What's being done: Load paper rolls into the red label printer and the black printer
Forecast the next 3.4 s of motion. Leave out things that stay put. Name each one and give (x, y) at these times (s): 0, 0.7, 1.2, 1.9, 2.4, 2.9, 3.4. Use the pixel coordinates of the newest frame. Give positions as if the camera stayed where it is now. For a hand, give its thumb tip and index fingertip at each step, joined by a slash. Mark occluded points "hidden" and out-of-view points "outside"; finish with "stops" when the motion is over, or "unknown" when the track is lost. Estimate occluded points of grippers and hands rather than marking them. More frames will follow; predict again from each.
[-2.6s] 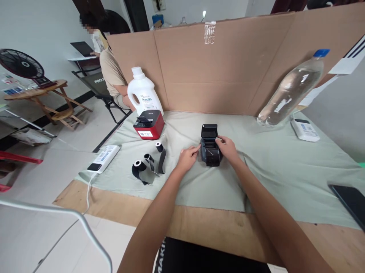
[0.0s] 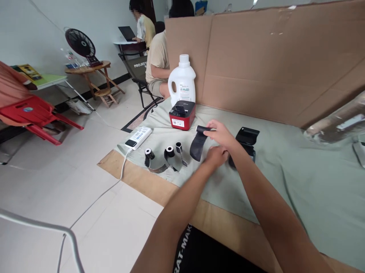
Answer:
black portable printer: (245, 149) (245, 149) (245, 149) (245, 149) (245, 149) (247, 151) (249, 158)
black paper roll with white end: (201, 135) (255, 138) (245, 144) (247, 150) (245, 147) (245, 148) hidden
right hand: (204, 133)/(205, 129) (260, 134)/(258, 133) (249, 144)/(244, 139) (249, 144)/(243, 142) (249, 141)/(243, 141) (255, 138)/(255, 131) (251, 151)/(248, 149)

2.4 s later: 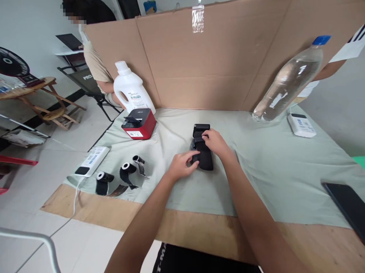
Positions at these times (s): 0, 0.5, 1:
black portable printer: (201, 146) (201, 147) (203, 154)
left hand: (197, 162)/(199, 154) (201, 170)/(206, 155) (202, 173)/(206, 172)
right hand: (204, 136)/(201, 136) (207, 132)/(207, 125) (206, 145)/(203, 145)

